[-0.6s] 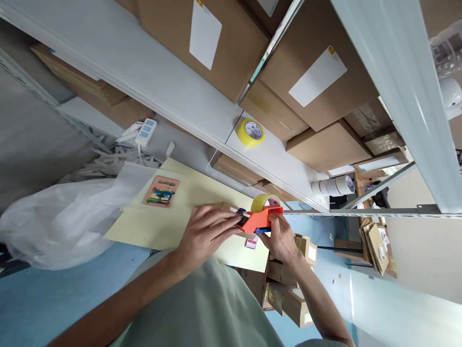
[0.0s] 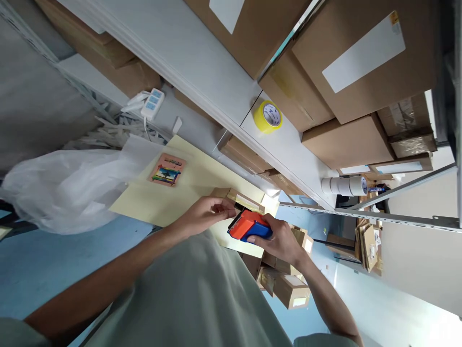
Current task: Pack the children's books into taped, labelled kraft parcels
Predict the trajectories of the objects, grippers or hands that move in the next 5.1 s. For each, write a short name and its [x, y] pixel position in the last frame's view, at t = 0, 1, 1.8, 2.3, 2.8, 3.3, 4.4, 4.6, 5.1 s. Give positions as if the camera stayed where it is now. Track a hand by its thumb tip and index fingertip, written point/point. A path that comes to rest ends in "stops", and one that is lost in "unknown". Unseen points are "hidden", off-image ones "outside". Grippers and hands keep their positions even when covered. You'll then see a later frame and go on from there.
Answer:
orange and blue tape dispenser: [249, 227] [246, 208] [246, 210] [246, 213] [256, 214] [252, 215] [273, 226] [273, 228] [269, 227]
left hand: [239, 212]/[234, 214] [223, 194]/[221, 199] [228, 211]/[228, 191] [228, 210]/[238, 201] [231, 207]/[237, 200] [231, 207]/[232, 197] [213, 196]/[208, 196] [212, 196]/[207, 195] [210, 195]/[203, 194]
right hand: [246, 237]/[255, 222] [246, 207]/[259, 215] [245, 210]/[258, 216] [245, 214]/[258, 218] [255, 215]/[266, 218] [252, 215]/[259, 218] [272, 227]/[274, 230] [273, 228]/[273, 230] [270, 228]/[267, 228]

